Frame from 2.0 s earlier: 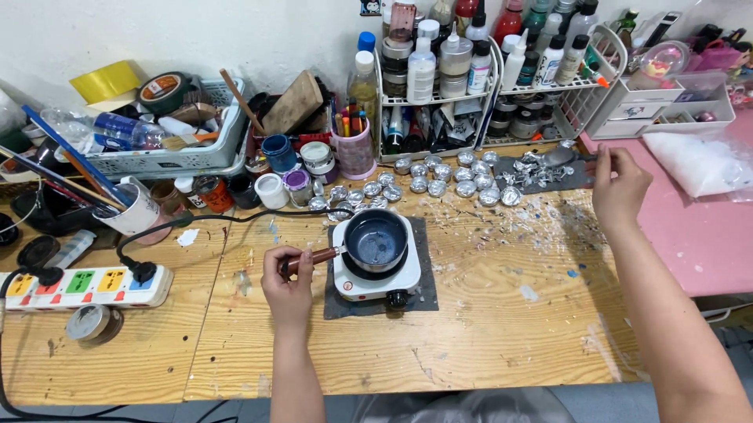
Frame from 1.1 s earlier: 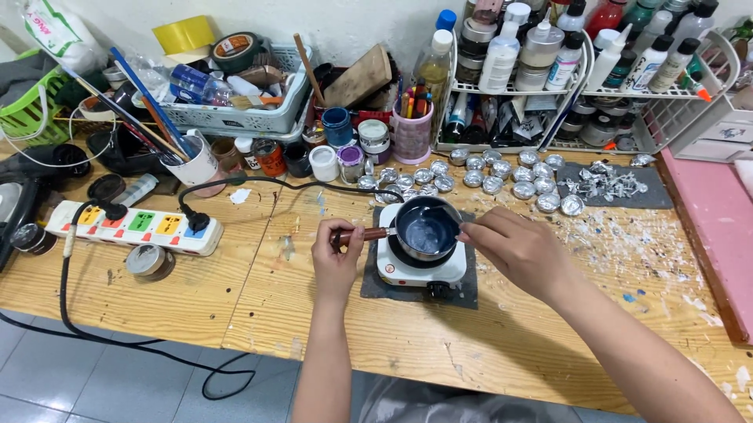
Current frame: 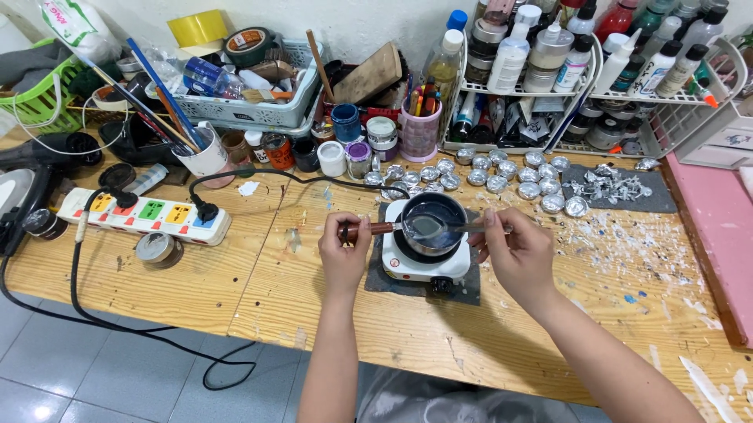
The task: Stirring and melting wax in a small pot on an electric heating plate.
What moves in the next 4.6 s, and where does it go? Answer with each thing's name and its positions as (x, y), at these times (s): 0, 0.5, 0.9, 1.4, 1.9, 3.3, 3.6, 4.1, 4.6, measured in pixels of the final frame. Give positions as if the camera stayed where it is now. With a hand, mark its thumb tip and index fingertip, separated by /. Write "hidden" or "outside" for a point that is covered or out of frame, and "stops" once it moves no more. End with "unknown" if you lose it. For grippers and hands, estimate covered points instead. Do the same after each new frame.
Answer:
metal spoon: (464, 228) (458, 239) (470, 223) (566, 196) (656, 174) (465, 223) (465, 224) (465, 238) (473, 233)
right hand: (488, 217)/(478, 226) (477, 234)/(471, 238) (515, 205)/(498, 218) (626, 182)/(606, 192) (677, 176)/(669, 184) (499, 205)/(488, 219) (498, 209)/(486, 221) (499, 233)/(486, 237) (513, 210)/(502, 226)

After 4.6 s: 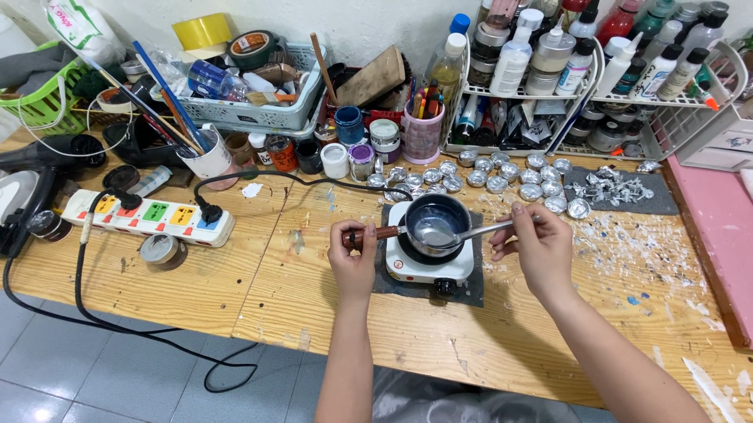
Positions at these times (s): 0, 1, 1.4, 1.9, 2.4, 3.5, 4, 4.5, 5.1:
metal spoon: (476, 231) (626, 175) (674, 187) (642, 169) (478, 210) (465, 224) (466, 224) (460, 222) (460, 228)
right hand: (517, 209)/(506, 224) (693, 160)/(670, 171) (715, 174)/(698, 188) (712, 161)/(691, 174) (504, 211)/(497, 213) (480, 242)/(483, 235) (489, 211)/(478, 218) (487, 206)/(476, 217) (480, 219)/(470, 225)

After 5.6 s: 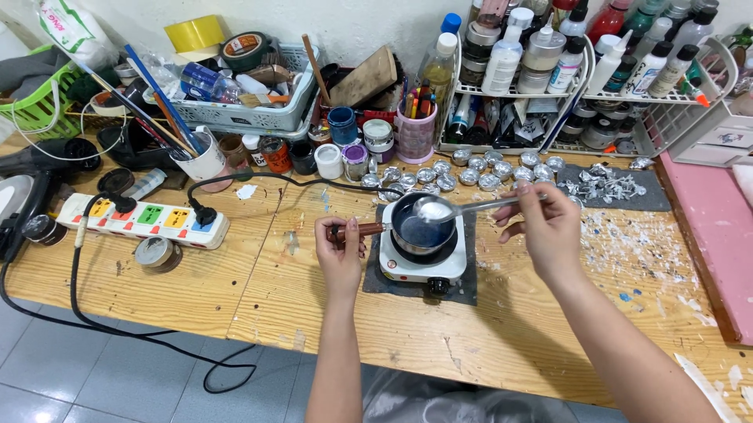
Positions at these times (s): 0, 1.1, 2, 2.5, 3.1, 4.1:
metal spoon: (478, 206) (667, 172) (445, 216) (447, 213) (457, 201) (457, 222)
right hand: (521, 188)/(505, 200) (692, 171)/(680, 177) (454, 229)/(460, 221) (482, 184)/(471, 201) (468, 211)/(472, 209) (500, 263)/(499, 262)

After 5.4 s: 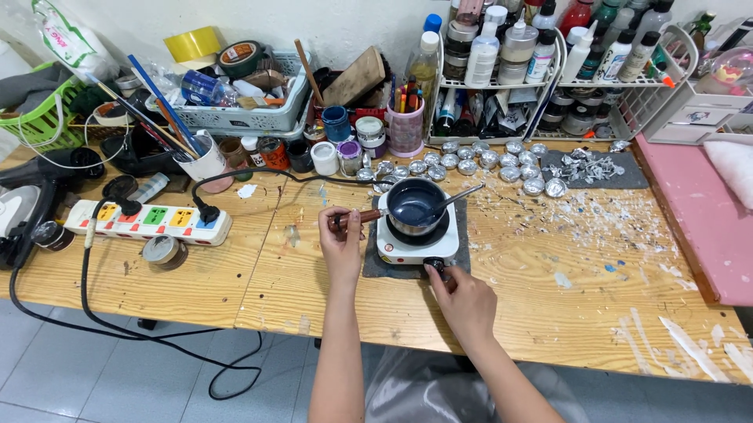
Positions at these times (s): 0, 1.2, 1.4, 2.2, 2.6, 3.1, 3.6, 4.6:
metal spoon: (448, 201) (448, 201) (443, 197) (430, 198) (433, 177) (427, 184) (433, 199) (448, 197)
right hand: (429, 271)/(446, 281) (469, 210)/(482, 192) (462, 184)/(453, 183) (435, 199)/(435, 196) (452, 182)/(442, 172) (439, 189)/(441, 183) (442, 198)/(438, 193) (483, 173)/(471, 183)

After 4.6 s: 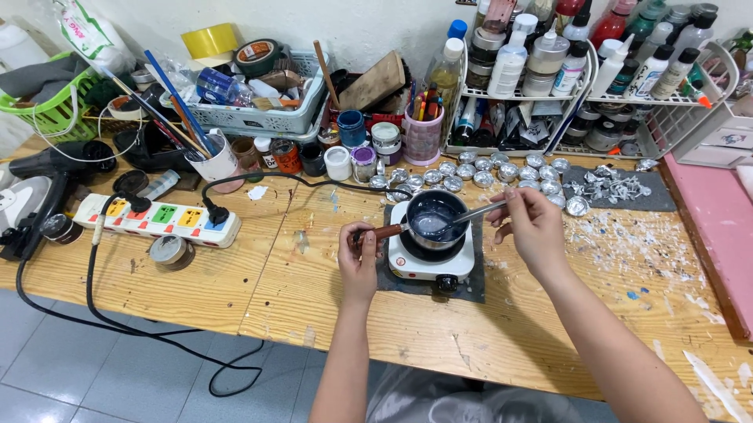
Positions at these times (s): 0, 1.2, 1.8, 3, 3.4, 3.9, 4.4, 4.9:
metal spoon: (468, 215) (467, 211) (479, 195) (478, 201) (477, 197) (467, 214) (455, 239) (452, 240)
right hand: (508, 194)/(494, 203) (494, 197)/(484, 204) (529, 183)/(518, 185) (528, 174)/(514, 185) (516, 191)/(508, 192) (485, 216)/(484, 214) (475, 268)/(474, 255) (470, 267)/(464, 256)

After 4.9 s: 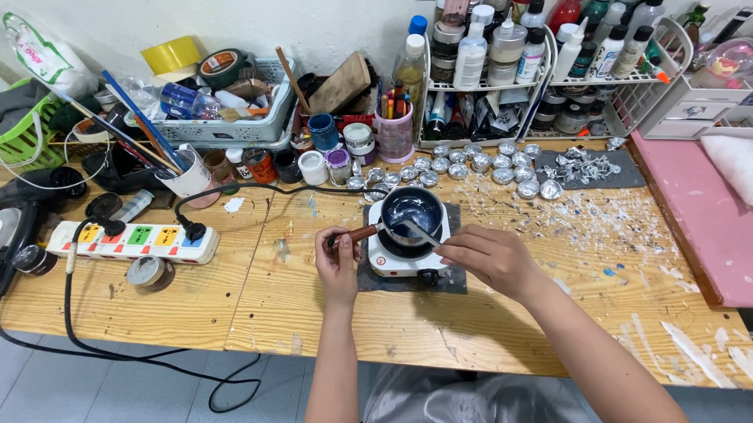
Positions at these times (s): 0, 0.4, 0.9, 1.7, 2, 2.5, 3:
metal spoon: (425, 235) (434, 222) (439, 229) (431, 224) (430, 233) (436, 240) (436, 246)
left hand: (345, 236)/(346, 232) (345, 237)/(346, 232) (346, 236)/(347, 232) (346, 237)/(346, 233) (346, 237)/(341, 228) (347, 239)/(339, 231) (344, 258)/(317, 239)
right hand: (444, 261)/(438, 250) (453, 245)/(446, 236) (459, 257)/(454, 247) (454, 251)/(443, 240) (451, 269)/(443, 253) (456, 269)/(452, 245) (469, 286)/(481, 251)

